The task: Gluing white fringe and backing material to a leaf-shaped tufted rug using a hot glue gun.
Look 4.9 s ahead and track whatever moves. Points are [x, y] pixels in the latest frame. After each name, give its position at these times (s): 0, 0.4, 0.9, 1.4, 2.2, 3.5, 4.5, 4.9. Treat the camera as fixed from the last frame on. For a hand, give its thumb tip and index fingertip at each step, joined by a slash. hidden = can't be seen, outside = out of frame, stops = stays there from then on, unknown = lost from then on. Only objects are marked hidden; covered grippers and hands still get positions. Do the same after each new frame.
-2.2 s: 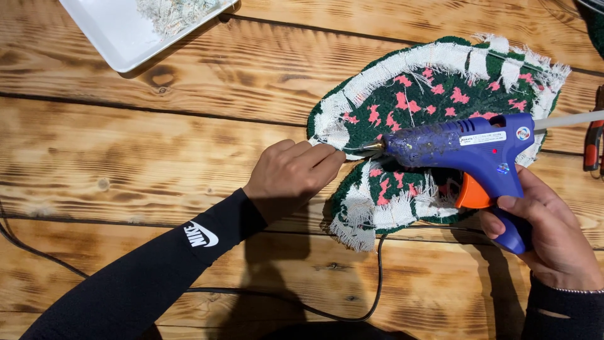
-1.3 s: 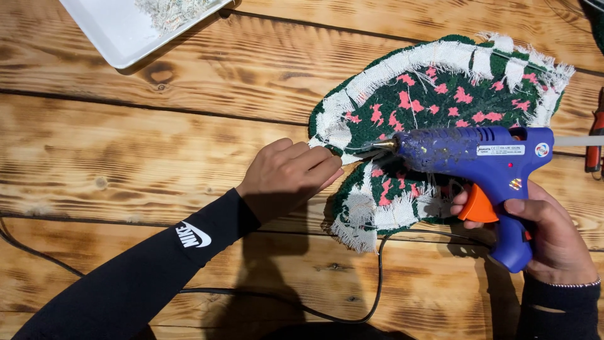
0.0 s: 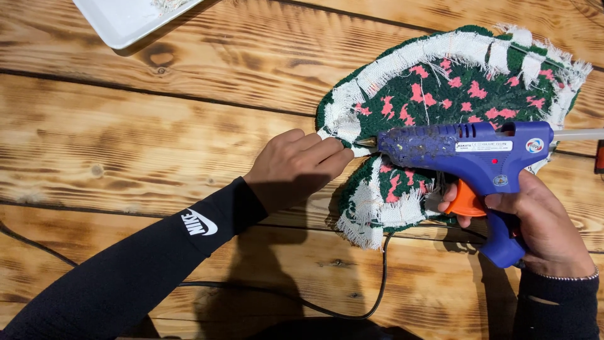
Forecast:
blue hot glue gun: [481, 156] [489, 159] [480, 151] [485, 149] [487, 149] [500, 151] [495, 158] [524, 154]
green and pink leaf-shaped rug with white fringe: [442, 118] [440, 118] [441, 117] [441, 116] [439, 117] [442, 115] [440, 134] [439, 149]
right hand: [487, 203]/[458, 185] [494, 211]/[467, 186] [491, 198]/[462, 181] [497, 199]/[468, 178] [503, 198]/[483, 175] [512, 200]/[495, 177] [524, 235]/[471, 179] [560, 188]/[513, 176]

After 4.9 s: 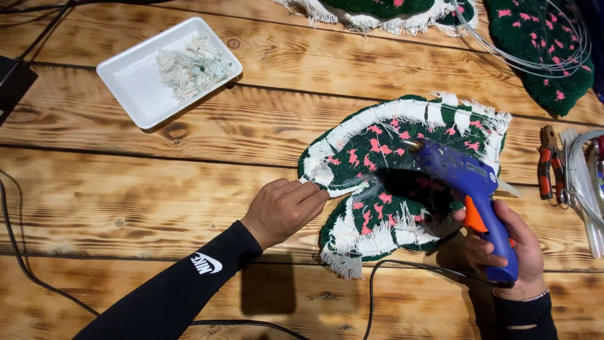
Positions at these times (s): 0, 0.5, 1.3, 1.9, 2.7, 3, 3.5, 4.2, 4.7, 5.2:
blue hot glue gun: [467, 178] [460, 178] [521, 172] [511, 174] [514, 174] [503, 170] stops
green and pink leaf-shaped rug with white fringe: [396, 178] [394, 183] [402, 186] [405, 188] [406, 186] [398, 191] [398, 191] [401, 187] stops
left hand: [322, 204]/[321, 197] [326, 208]/[317, 201] [355, 178]/[350, 128] [349, 154]/[336, 151] [326, 219]/[326, 188] [323, 223]/[323, 205] [322, 216]/[321, 206] [328, 200]/[327, 193] [331, 191]/[327, 189] [331, 189]/[325, 186]
right hand: [506, 204]/[468, 198] [495, 201]/[455, 194] [545, 195]/[509, 182] [517, 186]/[490, 184] [543, 186]/[545, 208] [521, 174]/[535, 186] [481, 198]/[511, 185] [337, 212]/[343, 201] [340, 214]/[340, 200] [336, 209]/[334, 196]

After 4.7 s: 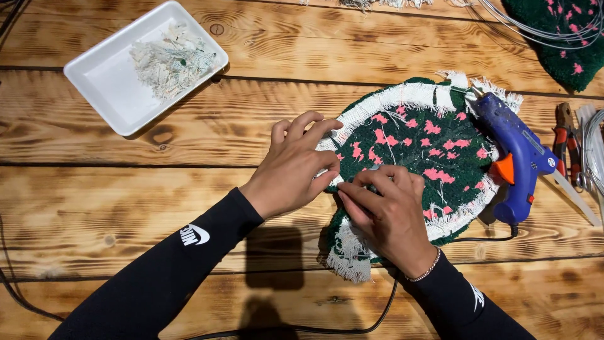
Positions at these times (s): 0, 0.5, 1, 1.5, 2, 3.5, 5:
green and pink leaf-shaped rug with white fringe: [409, 167] [409, 165] [407, 162] [404, 162] [404, 161] [399, 152] [400, 155]
left hand: [331, 177]/[327, 175] [331, 174]/[325, 172] [313, 161]/[315, 143] [305, 172]/[312, 154] [306, 174]/[313, 155] [300, 149]/[303, 130] [303, 147]/[303, 129]
right hand: [342, 200]/[342, 186] [338, 195]/[335, 181] [336, 189]/[335, 179] [336, 187]/[337, 171] [339, 189]/[350, 160] [322, 165]/[322, 155] [324, 181]/[313, 152]

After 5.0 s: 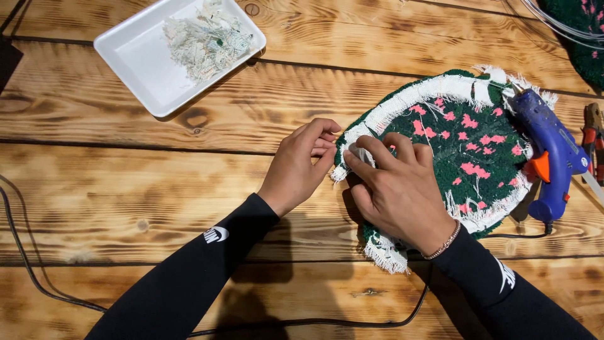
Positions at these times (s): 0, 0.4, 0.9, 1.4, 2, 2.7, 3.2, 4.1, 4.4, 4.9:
green and pink leaf-shaped rug with white fringe: [438, 162] [439, 164] [442, 168] [439, 167] [440, 170] [436, 169] [435, 170] [433, 176] [429, 179] [414, 179]
left hand: [336, 149]/[337, 131] [335, 156]/[340, 137] [337, 159]/[343, 139] [333, 159]/[342, 136] [332, 163]/[342, 138] [346, 173]/[347, 142] [355, 174]/[350, 141] [375, 165]/[368, 135] [370, 145]/[363, 124] [381, 129]/[365, 120]
right hand: [359, 185]/[348, 155] [360, 184]/[351, 151] [363, 179]/[354, 147] [361, 178]/[354, 149] [360, 176]/[355, 144] [384, 171]/[367, 141] [381, 167]/[364, 142] [389, 158]/[381, 129] [394, 153]/[386, 124] [407, 146]/[404, 114]

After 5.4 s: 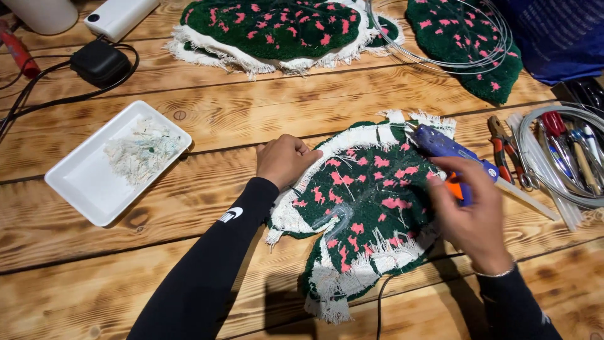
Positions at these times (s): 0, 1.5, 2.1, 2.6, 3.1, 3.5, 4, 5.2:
blue hot glue gun: [455, 159] [435, 156] [433, 153] [422, 150] [428, 151] [431, 151] [426, 151] [433, 148]
green and pink leaf-shaped rug with white fringe: [364, 203] [372, 234] [367, 230] stops
left hand: [321, 156]/[304, 164] [310, 146]/[303, 153] [337, 141]/[329, 137] [338, 131]/[331, 132] [337, 129]/[331, 131] [338, 129]/[333, 129] [336, 132]/[335, 121] [335, 133]/[335, 121]
right hand: [432, 179]/[437, 160] [460, 179]/[444, 171] [457, 178]/[442, 168] [443, 176]/[433, 165] [444, 177]/[431, 156] [442, 181]/[421, 164] [437, 178]/[425, 167] [440, 177]/[434, 164]

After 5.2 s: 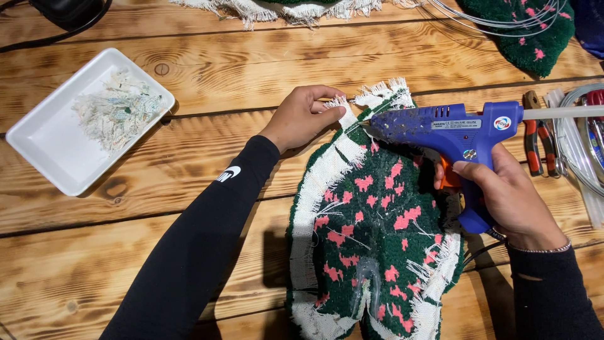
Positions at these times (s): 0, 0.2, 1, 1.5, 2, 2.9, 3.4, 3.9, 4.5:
blue hot glue gun: [454, 134] [456, 136] [448, 143] [462, 145] [457, 145] [476, 154] [482, 155] [482, 156] [477, 159]
left hand: [343, 112]/[344, 98] [344, 113]/[345, 99] [343, 113]/[344, 98] [344, 115]/[345, 102] [350, 117]/[347, 118] [357, 127]/[351, 125] [366, 152]/[365, 148] [383, 171]/[371, 145] [387, 175]/[368, 147]
right hand: [459, 167]/[454, 151] [462, 169]/[455, 151] [454, 177]/[445, 158] [468, 180]/[452, 157] [464, 174]/[442, 156] [485, 185]/[455, 173] [496, 182]/[461, 175] [500, 186]/[462, 177] [497, 189]/[459, 181]

